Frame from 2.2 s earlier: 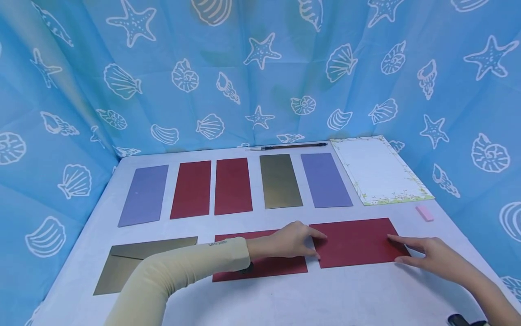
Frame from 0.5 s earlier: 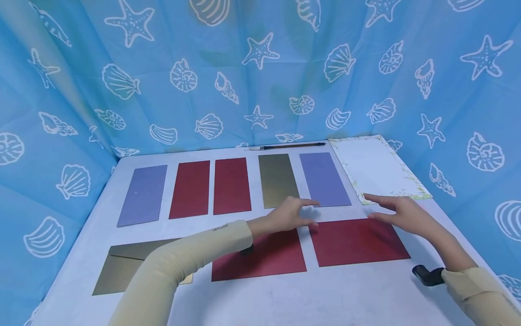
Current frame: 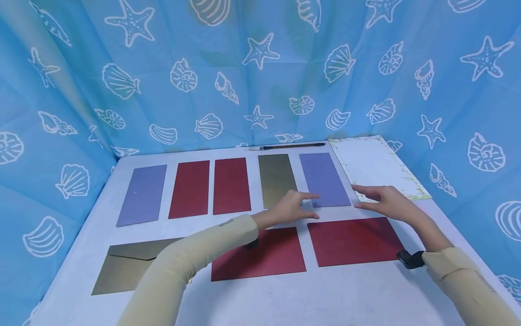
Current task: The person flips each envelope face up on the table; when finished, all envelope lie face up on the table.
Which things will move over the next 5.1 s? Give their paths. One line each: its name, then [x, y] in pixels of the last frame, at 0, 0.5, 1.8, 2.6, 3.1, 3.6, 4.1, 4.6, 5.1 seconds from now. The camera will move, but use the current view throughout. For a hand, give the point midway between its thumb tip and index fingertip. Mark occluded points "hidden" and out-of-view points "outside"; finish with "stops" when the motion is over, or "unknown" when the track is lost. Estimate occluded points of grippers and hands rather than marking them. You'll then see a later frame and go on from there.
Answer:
purple envelope: [324, 178] [324, 178] [324, 178] [326, 178] [322, 172] [322, 169] [322, 163] [322, 166] [319, 172]
left hand: [321, 205] [321, 200] [322, 203] [322, 203] [320, 198] [322, 192] [329, 186] [330, 189] [322, 186]
right hand: [354, 195] [345, 190] [342, 191] [347, 184] [345, 173] [332, 176] [328, 173] [328, 176] [325, 184]

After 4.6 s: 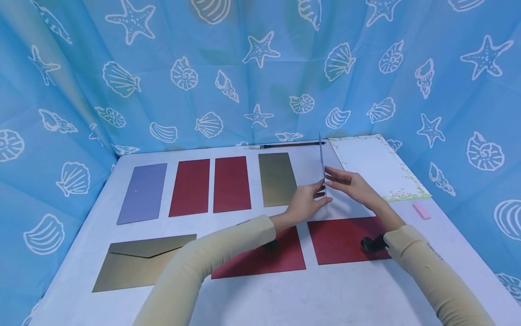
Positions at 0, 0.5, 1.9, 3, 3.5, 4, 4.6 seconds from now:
purple envelope: [322, 165] [318, 171] [323, 178] [324, 182] [325, 179] [324, 178] [322, 175]
left hand: [330, 188] [322, 185] [318, 192] [322, 203] [323, 201] [321, 200] [310, 201]
right hand: [328, 175] [325, 183] [336, 192] [342, 199] [340, 197] [339, 197] [333, 196]

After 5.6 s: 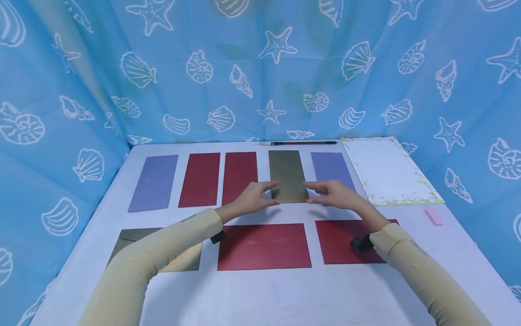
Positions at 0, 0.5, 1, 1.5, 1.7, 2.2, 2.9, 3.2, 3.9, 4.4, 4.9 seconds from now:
gold envelope: [288, 176] [288, 176] [288, 176] [288, 175] [287, 175] [279, 170] [276, 169] [280, 168] [284, 166] [286, 173] [287, 179]
left hand: [283, 192] [280, 188] [280, 189] [281, 188] [281, 184] [278, 178] [284, 173] [290, 175] [294, 182] [297, 191] [300, 196]
right hand: [308, 192] [303, 191] [305, 192] [304, 191] [302, 191] [291, 192] [287, 172] [284, 151] [291, 156] [299, 169] [300, 178]

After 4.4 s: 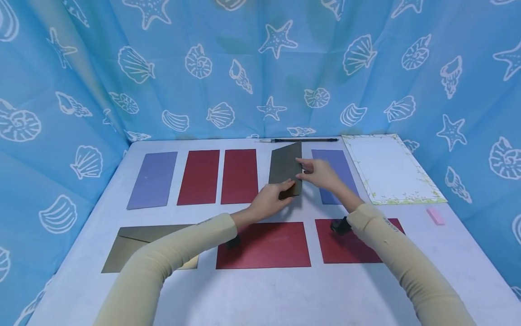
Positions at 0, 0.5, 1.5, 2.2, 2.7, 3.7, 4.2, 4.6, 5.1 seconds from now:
left hand: [297, 189] [300, 194] [299, 197] [284, 199] [286, 196] [265, 193] [251, 192] [241, 191] [236, 192]
right hand: [299, 167] [300, 176] [302, 176] [301, 191] [301, 188] [283, 183] [267, 184] [256, 186] [253, 192]

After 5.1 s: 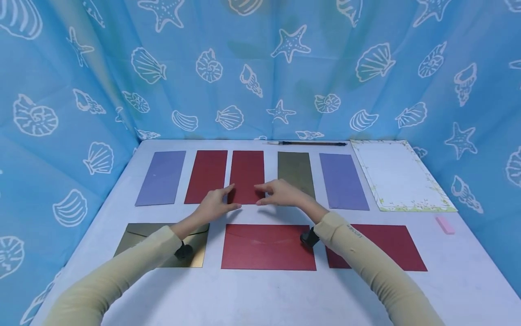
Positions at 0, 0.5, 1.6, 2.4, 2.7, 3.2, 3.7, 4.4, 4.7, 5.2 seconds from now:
red envelope: [247, 177] [246, 177] [239, 170] [245, 171] [247, 172] [246, 165] [248, 170] [251, 179] stops
left hand: [243, 194] [242, 191] [237, 176] [249, 182] [252, 184] [250, 182] [255, 190] [261, 194] stops
right hand: [260, 194] [261, 196] [247, 196] [249, 159] [249, 160] [251, 158] [261, 169] [264, 177] [264, 181] [264, 183]

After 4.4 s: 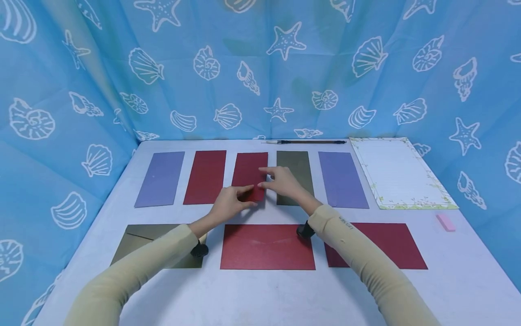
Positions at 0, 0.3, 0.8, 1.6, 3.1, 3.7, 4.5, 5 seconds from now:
left hand: [259, 194] [260, 196] [260, 198] [245, 200] [214, 196] [197, 195] [198, 195] [192, 190]
right hand: [263, 176] [262, 181] [262, 183] [263, 194] [245, 191] [228, 190] unknown

